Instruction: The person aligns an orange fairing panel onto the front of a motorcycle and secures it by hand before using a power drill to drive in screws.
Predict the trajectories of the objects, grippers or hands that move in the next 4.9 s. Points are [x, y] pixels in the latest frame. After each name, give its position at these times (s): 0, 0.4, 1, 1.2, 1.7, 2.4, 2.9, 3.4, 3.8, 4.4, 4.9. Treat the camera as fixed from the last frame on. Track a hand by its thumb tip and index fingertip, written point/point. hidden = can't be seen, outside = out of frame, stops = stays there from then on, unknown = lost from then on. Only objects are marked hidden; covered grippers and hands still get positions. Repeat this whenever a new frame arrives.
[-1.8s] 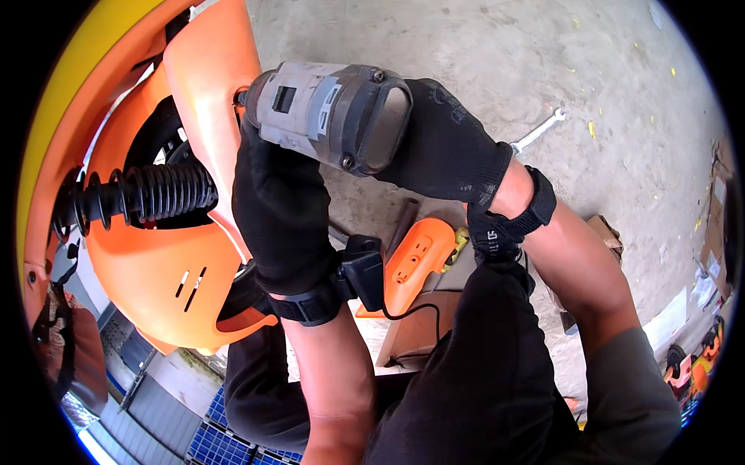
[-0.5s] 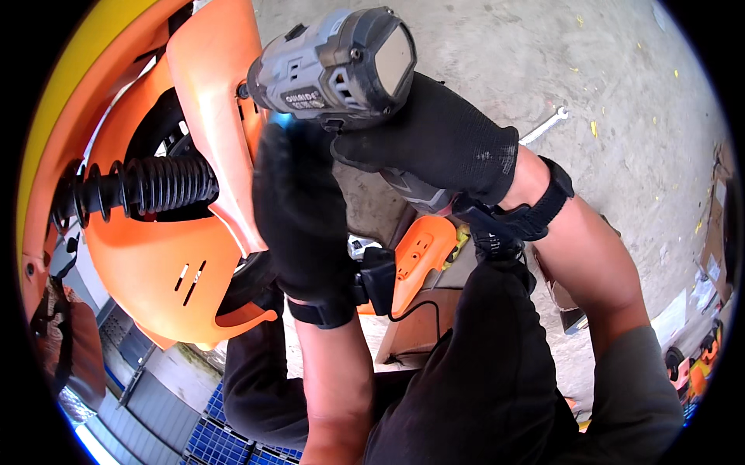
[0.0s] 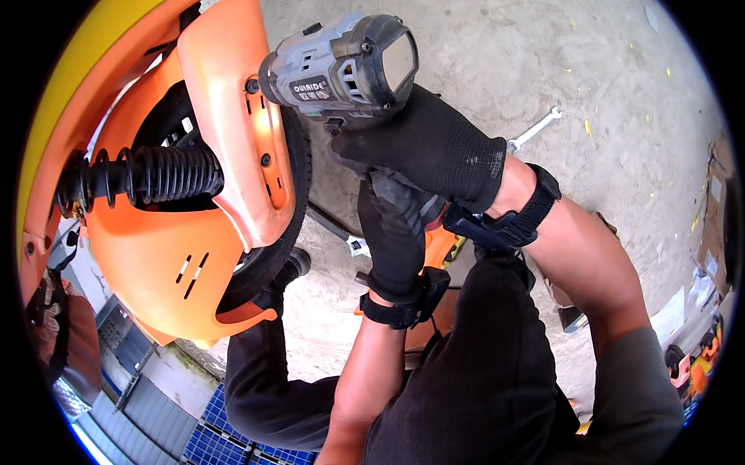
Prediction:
gray cordless power drill: [340, 77] [340, 78] [340, 83] [339, 86] [337, 101] [336, 105] [339, 103] stops
left hand: [406, 188]/[387, 149] [402, 188]/[385, 154] [402, 195]/[380, 157] [395, 194]/[381, 164] [371, 199]/[390, 175] [365, 209]/[378, 181] [378, 204]/[386, 179] [357, 198]/[396, 182] [369, 195]/[382, 169] [382, 196]/[385, 166] [387, 195]/[382, 169]

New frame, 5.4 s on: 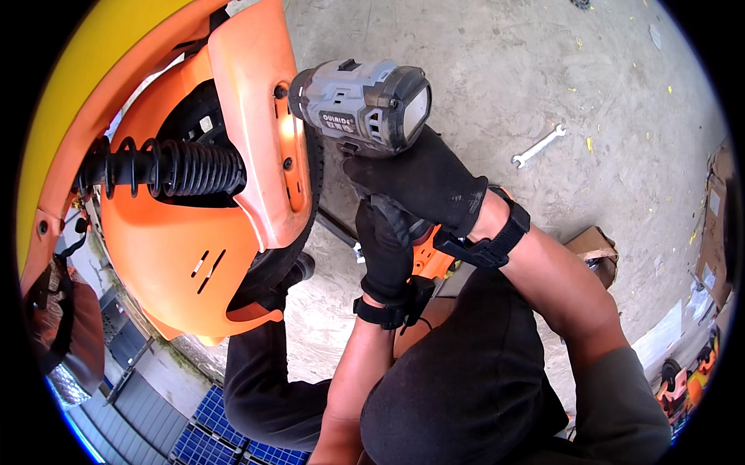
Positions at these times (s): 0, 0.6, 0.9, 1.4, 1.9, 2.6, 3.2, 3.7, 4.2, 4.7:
gray cordless power drill: [361, 110] [354, 111] [359, 108] [365, 105] [380, 104] [560, 186] hidden hidden hidden hidden
orange fairing panel: [430, 257] [430, 257] [430, 257] [430, 257] [430, 257] [430, 257] [430, 257] [399, 296] [359, 308] outside
left hand: [410, 207]/[390, 177] [396, 194]/[404, 172] [408, 195]/[403, 168] [419, 196]/[411, 174] [394, 186]/[408, 168] [276, 221]/[287, 220] [341, 230]/[330, 224] [384, 265]/[386, 257] [330, 243]/[328, 223] [229, 397]/[214, 376]
right hand: [353, 165]/[347, 149] [351, 167]/[345, 148] [352, 164]/[346, 146] [354, 163]/[347, 143] [369, 169]/[356, 137] [555, 242]/[556, 229] [477, 399]/[480, 353] [505, 365]/[514, 320] [561, 293]/[565, 267] [569, 272]/[570, 254]

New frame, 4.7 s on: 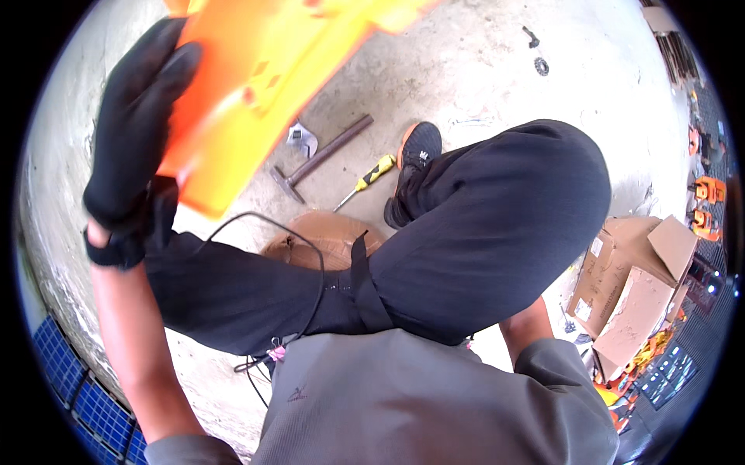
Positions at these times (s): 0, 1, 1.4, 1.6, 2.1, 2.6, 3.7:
gray cordless power drill: hidden [446, 173] [443, 173] [442, 174] [449, 176] hidden [513, 126]
orange fairing panel: [268, 76] [111, 128] [132, 86] [139, 72] hidden hidden [118, 147]
left hand: [187, 59]/[202, 29] [141, 149]/[143, 119] [160, 130]/[156, 99] [147, 135]/[155, 97] unknown
right hand: [466, 233]/[467, 222] [446, 194]/[444, 191] [447, 195]/[444, 194] [448, 194]/[444, 193] [443, 194]/[445, 192] [467, 177]/[470, 174] [524, 159]/[531, 153]

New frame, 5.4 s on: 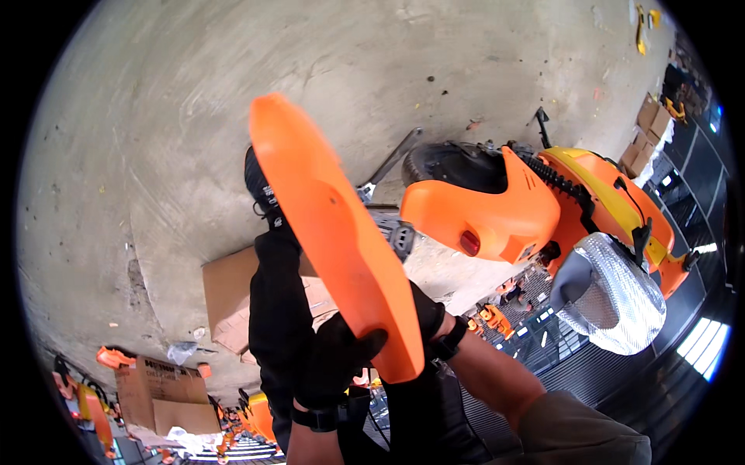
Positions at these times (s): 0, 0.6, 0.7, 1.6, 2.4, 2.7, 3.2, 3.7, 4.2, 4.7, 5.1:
gray cordless power drill: [396, 237] [406, 219] [420, 225] [589, 354] hidden [659, 119] [616, 131] [491, 83] [450, 53] [556, 111] [556, 111]
orange fairing panel: [338, 238] [303, 229] [315, 230] [410, 285] hidden [657, 61] [624, 90] [597, 101] [563, 86] [576, 70] [575, 53]
left hand: [374, 320]/[344, 275] [352, 309]/[347, 294] [357, 310]/[355, 295] [419, 390]/[396, 353] unknown
right hand: [367, 298]/[352, 274] [376, 281]/[359, 280] [380, 286]/[363, 284] [450, 327]/[425, 319] [583, 90]/[570, 79] [661, 86]/[647, 58] [595, 87]/[586, 80] [442, 53]/[427, 62] [407, 41]/[397, 52] [536, 103]/[541, 109] [532, 98]/[534, 99]

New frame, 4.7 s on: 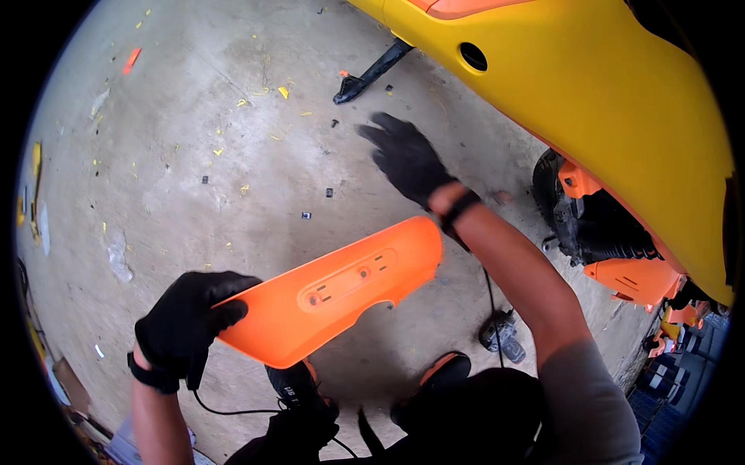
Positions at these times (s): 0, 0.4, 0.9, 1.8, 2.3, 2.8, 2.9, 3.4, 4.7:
orange fairing panel: [338, 288] [291, 291] [437, 295] [491, 349] [516, 342] [541, 290] [550, 282] [561, 243] [571, 247]
left hand: [249, 314]/[255, 291] [202, 337]/[208, 314] [376, 283]/[378, 263] [459, 339]/[448, 321] [471, 307]/[455, 301] [533, 193]/[515, 221] [541, 183]/[525, 208] [552, 170]/[528, 169] [579, 211]/[561, 200]
right hand: [383, 154]/[371, 132] [361, 146]/[353, 138] [500, 313]/[501, 305] [553, 323]/[539, 306] [580, 344]/[563, 311] [579, 320]/[561, 303] [584, 319]/[565, 300] [589, 294]/[574, 274] [590, 284]/[581, 265]

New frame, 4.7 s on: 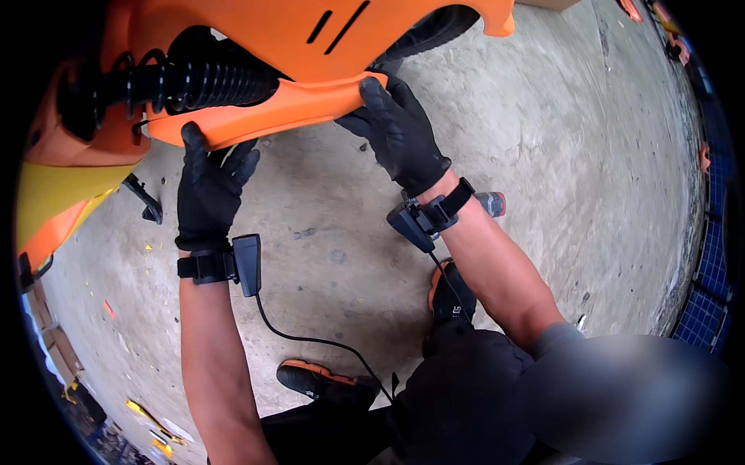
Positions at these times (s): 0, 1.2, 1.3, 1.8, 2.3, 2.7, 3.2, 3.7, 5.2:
orange fairing panel: [268, 114] [265, 112] [266, 112] [264, 113] [274, 111] [275, 111] [293, 124] [309, 102] [265, 106]
left hand: [186, 131]/[218, 112] [232, 123]/[249, 114] [230, 125]/[247, 114] [233, 123]/[262, 111] [250, 121]/[277, 117] [232, 127]/[266, 126] [236, 106]/[269, 129] [254, 86]/[278, 106] [262, 140]/[268, 142]
right hand: [372, 81]/[360, 74] [372, 82]/[364, 78] [368, 84]/[364, 78] [369, 83]/[363, 77] [353, 96]/[365, 73] [352, 92]/[363, 70] [411, 145]/[408, 137] [364, 148]/[365, 142] [300, 143]/[296, 132]

